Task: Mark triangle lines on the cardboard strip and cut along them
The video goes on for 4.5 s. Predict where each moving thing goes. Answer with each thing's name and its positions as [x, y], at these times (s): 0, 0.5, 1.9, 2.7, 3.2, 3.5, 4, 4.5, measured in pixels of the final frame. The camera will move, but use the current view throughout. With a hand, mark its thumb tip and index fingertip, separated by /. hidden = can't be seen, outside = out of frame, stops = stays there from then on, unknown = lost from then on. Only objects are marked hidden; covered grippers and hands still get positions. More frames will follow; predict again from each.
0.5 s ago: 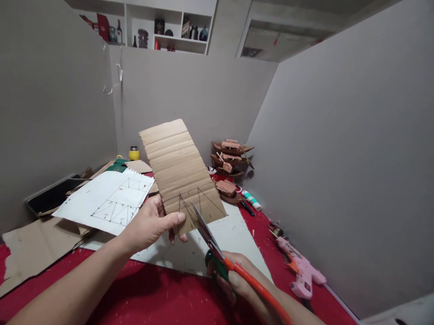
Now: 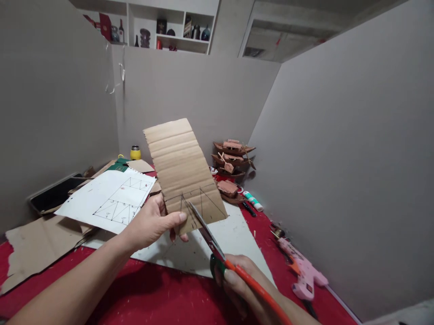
marked brown cardboard strip: [184, 174] [188, 179] [187, 186] [185, 190] [189, 192] [189, 191] [179, 183] [141, 157]
left hand: [195, 215]/[189, 208] [197, 217]/[191, 221] [191, 207]/[193, 206] [185, 209]/[184, 203] [192, 213]/[193, 209] [192, 213]/[192, 210] [183, 201]/[182, 196] [162, 181]/[158, 179]
right hand: [225, 272]/[228, 295] [221, 270]/[218, 287] [223, 272]/[226, 290] unknown

